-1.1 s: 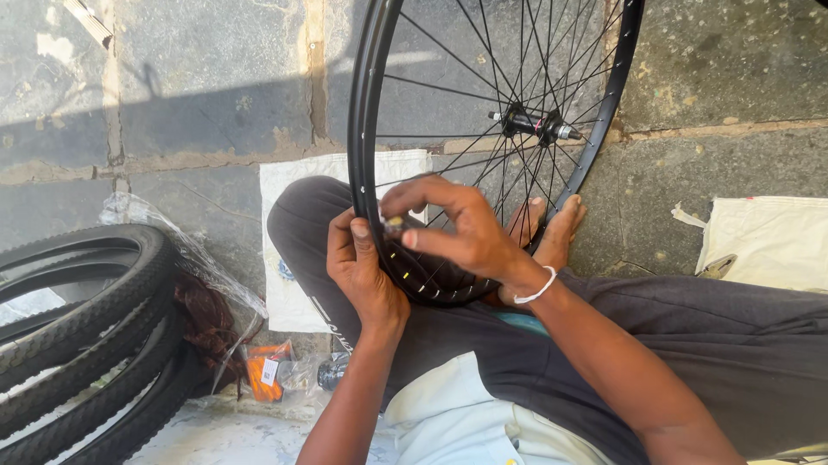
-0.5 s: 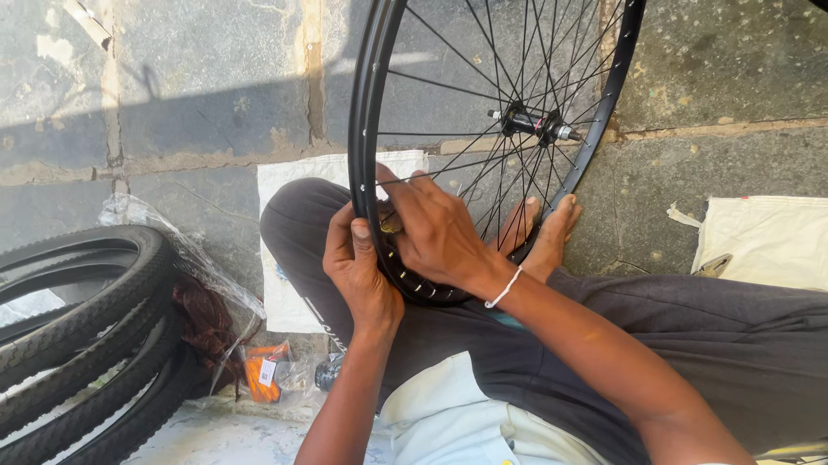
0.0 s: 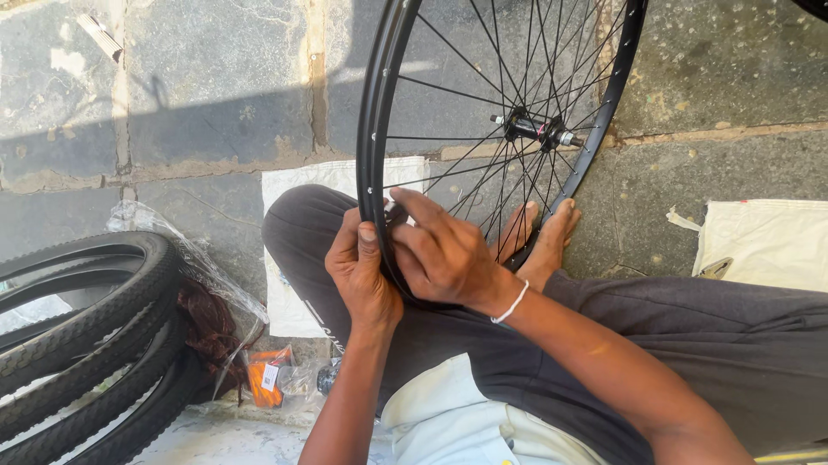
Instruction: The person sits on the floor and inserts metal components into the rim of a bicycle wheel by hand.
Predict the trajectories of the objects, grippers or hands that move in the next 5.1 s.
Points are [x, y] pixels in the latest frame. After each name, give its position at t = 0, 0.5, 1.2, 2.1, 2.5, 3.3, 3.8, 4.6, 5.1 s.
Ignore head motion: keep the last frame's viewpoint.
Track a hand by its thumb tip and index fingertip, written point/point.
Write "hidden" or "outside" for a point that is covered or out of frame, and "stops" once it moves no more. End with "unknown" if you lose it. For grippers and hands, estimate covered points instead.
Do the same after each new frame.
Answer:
round metal spoke wrench: [395, 214] [397, 219] [425, 201] [406, 231] [407, 228] [410, 231] [415, 228] [415, 225] [410, 231]
left hand: [369, 226]/[383, 211] [363, 220]/[376, 211] [332, 189]/[377, 208] [371, 230]/[391, 234] [374, 230]/[393, 228] [381, 234]/[398, 227] [382, 235]/[397, 223] [380, 231]/[394, 221] [375, 228]/[388, 228]
right hand: [398, 228]/[404, 211] [400, 229]/[404, 208] [424, 223]/[438, 201] [415, 252]/[417, 233] [421, 248]/[418, 232] [417, 246]/[423, 224] [426, 233]/[418, 196] [424, 230]/[416, 196] [417, 244]/[404, 217]

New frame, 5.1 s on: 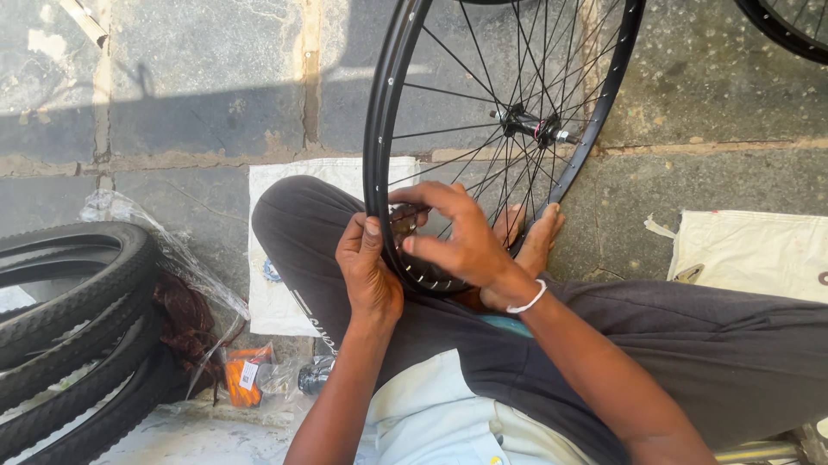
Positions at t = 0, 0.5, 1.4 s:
left hand: [369, 220]/[381, 222] [375, 222]/[396, 208] [375, 213]/[390, 204]
right hand: [410, 237]/[399, 210] [406, 227]/[411, 211] [409, 217]/[411, 206]

